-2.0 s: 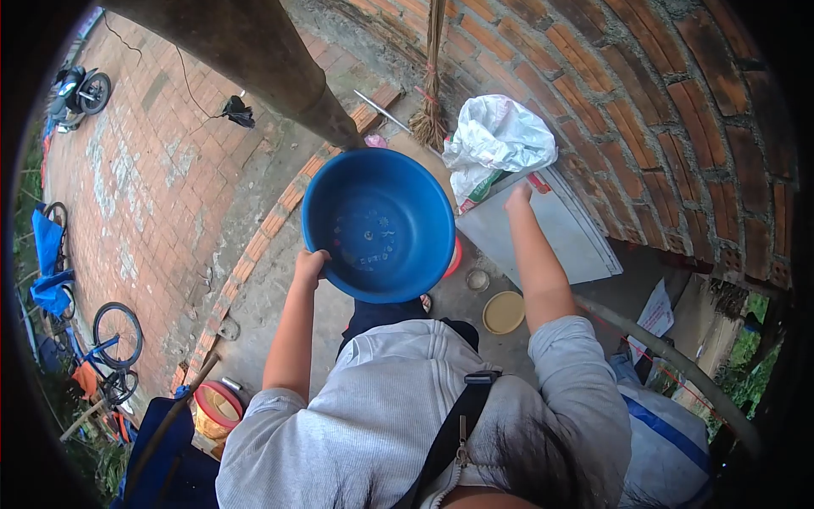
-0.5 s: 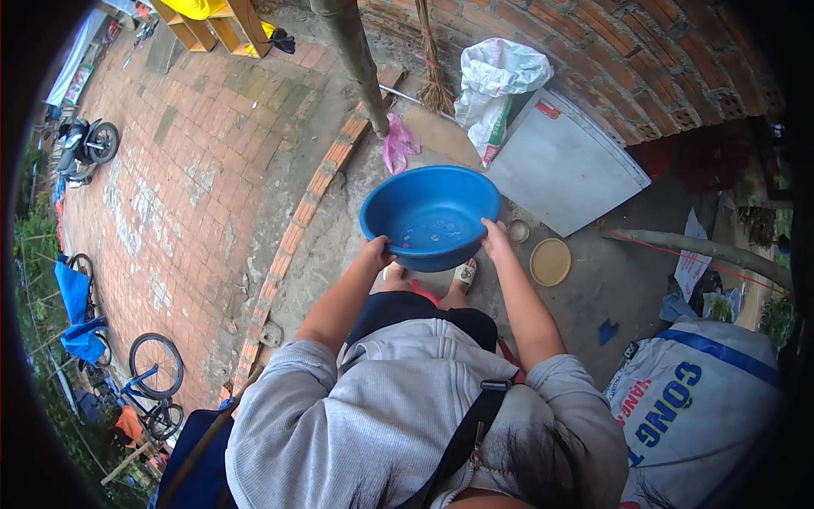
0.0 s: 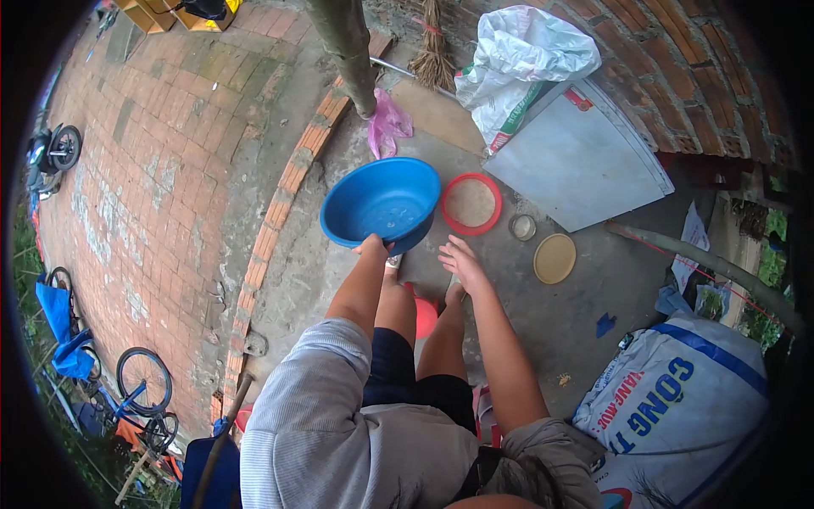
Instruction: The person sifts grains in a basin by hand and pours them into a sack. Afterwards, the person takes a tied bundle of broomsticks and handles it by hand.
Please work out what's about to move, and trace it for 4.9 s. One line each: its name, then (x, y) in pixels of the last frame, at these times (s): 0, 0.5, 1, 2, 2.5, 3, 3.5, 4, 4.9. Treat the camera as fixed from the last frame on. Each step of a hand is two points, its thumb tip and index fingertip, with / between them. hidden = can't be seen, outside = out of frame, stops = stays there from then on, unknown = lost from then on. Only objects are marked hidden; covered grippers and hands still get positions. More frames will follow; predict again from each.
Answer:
blue plastic basin: (380, 206) (363, 170) stops
tied bundle of broomsticks: (432, 36) (432, 36) (432, 36) (432, 36) outside (511, 36) (546, 160) (595, 311) (508, 330)
left hand: (375, 233)/(359, 245) (414, 202)/(412, 194) (651, 234)/(654, 129) outside outside outside (777, 289)/(793, 268) (702, 453)/(728, 438) (554, 377)/(551, 388)
right hand: (447, 244)/(450, 236) (486, 249)/(484, 239) (674, 220)/(722, 164) outside outside outside (661, 167)/(646, 148) (653, 333)/(650, 318) (558, 383)/(560, 376)

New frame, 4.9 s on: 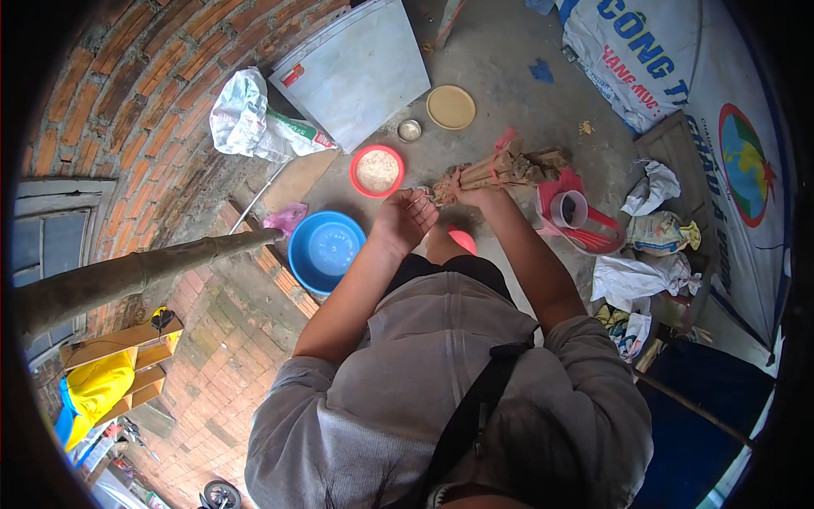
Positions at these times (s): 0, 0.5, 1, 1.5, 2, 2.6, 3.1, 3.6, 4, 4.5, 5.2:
tied bundle of broomsticks: (486, 174) (454, 212) (455, 248) (468, 264) (507, 220) (467, 240) (488, 212) (513, 176) (539, 147) (538, 115) (564, 82)
left hand: (407, 187)/(418, 190) (449, 199)/(460, 204) (470, 232)/(475, 233) (492, 253)/(495, 252) (525, 215)/(527, 214) (490, 227)/(496, 226) (509, 203)/(515, 206) (548, 149)/(554, 151) (573, 121)/(579, 128) (560, 80)/(564, 82) (578, 49)/(577, 50)
right hand: (481, 162)/(467, 162) (450, 190)/(437, 202) (453, 233)/(450, 242) (473, 256)/(477, 263) (513, 212)/(512, 219) (496, 228)/(489, 231) (497, 197)/(493, 203) (536, 152)/(531, 155) (559, 128)/(556, 131) (570, 73)/(562, 74) (581, 46)/(577, 45)

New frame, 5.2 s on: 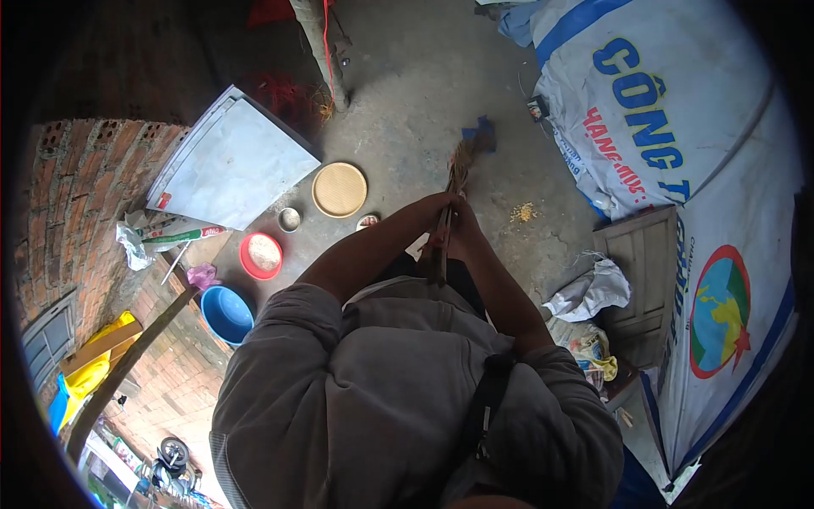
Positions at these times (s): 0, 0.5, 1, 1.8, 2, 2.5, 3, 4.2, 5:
tied bundle of broomsticks: (449, 210) (450, 140) (464, 135) (432, 82) (443, 84) (444, 39) (471, 138) (440, 154) outside
left hand: (451, 196)/(451, 195) (460, 138)/(442, 135) (470, 129)/(470, 129) (420, 75)/(425, 75) (429, 80)/(432, 78) (435, 33)/(439, 32) (460, 142)/(459, 134) (434, 149)/(438, 147) outside
right hand: (449, 199)/(438, 200) (451, 133)/(444, 138) (452, 105)/(443, 111) (411, 84)/(420, 86) (428, 83)/(438, 88) (430, 40)/(433, 49) (457, 156)/(469, 156) (430, 162)/(438, 167) outside

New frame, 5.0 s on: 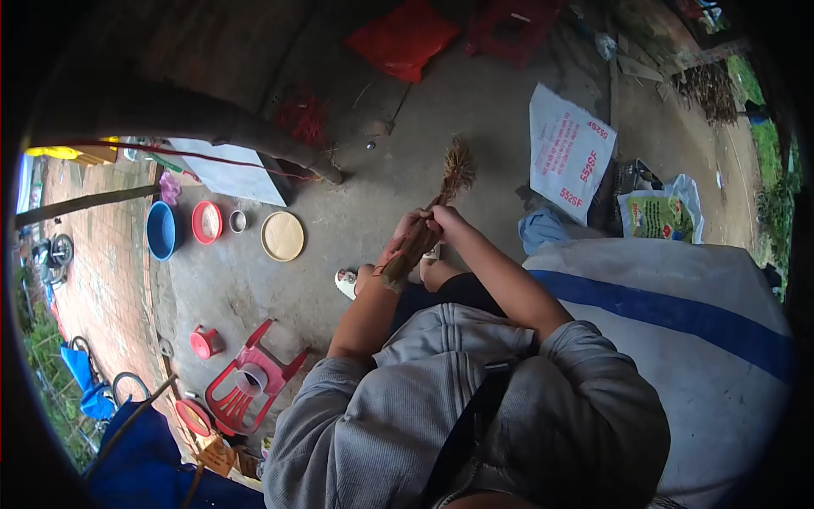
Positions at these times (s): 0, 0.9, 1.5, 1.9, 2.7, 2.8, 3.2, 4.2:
tied bundle of broomsticks: (429, 221) (439, 184) (475, 178) (521, 99) (590, 60) (593, 58) (594, 38) (622, 13)
left hand: (427, 213)/(433, 213) (440, 183)/(438, 194) (485, 175)/(482, 177) (533, 98)/(533, 102) (594, 54)/(597, 58) (598, 53)/(600, 57) (604, 36)/(604, 42) (624, 2)/(626, 6)
right hand: (429, 211)/(424, 214) (441, 185)/(436, 182) (478, 174)/(477, 169) (518, 105)/(514, 97) (586, 64)/(582, 62) (594, 61)/(590, 58) (593, 43)/(589, 40) (610, 8)/(603, 7)

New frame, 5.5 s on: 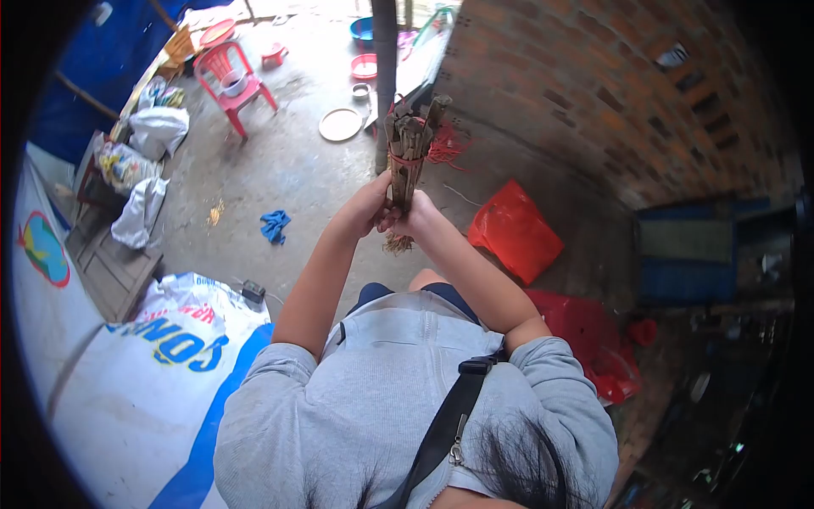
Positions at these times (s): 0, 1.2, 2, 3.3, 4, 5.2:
tied bundle of broomsticks: (406, 172) (239, 65) (267, 26) (285, 1) (272, 16) (274, 9)
left hand: (396, 175)/(412, 188) (227, 60)/(239, 62) (266, 11)/(268, 14) outside (274, 9)/(273, 12) (280, 12)/(277, 12)
right hand: (397, 186)/(383, 190) (239, 63)/(231, 60) (273, 26)/(279, 29) (290, 3)/(290, 3) (277, 17)/(278, 16) (280, 4)/(281, 2)

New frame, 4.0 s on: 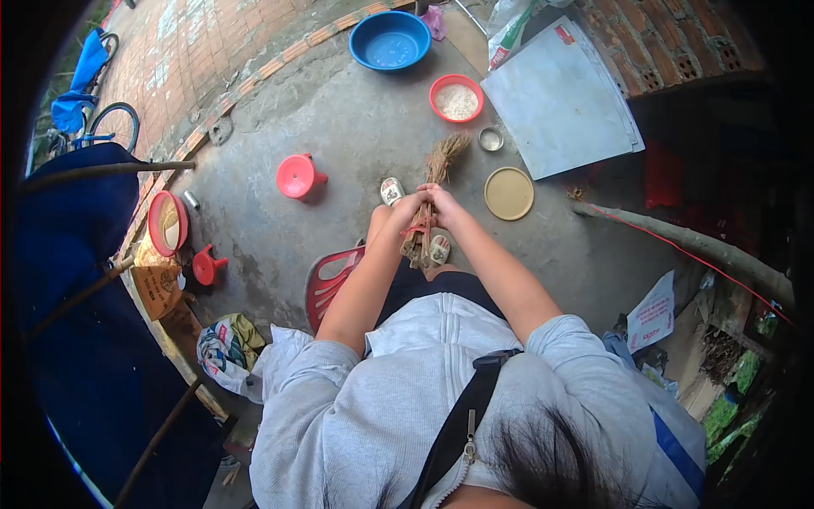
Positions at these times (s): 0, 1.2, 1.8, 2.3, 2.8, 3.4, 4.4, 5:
tied bundle of broomsticks: (427, 204) (412, 188) (430, 230) (444, 233) (507, 289) (538, 317) (583, 285) (603, 320)
left hand: (428, 194)/(431, 201) (423, 182)/(425, 188) (441, 231)/(444, 238) (456, 228)/(458, 237) (508, 288)/(510, 295) (532, 309)/(525, 317) (600, 292)/(591, 294) (613, 316)/(614, 322)
right hand: (424, 192)/(418, 187) (423, 172)/(416, 166) (438, 220)/(435, 217) (455, 222)/(450, 216) (520, 282)/(516, 279) (551, 315)/(546, 308) (593, 285)/(588, 276) (604, 305)/(600, 299)

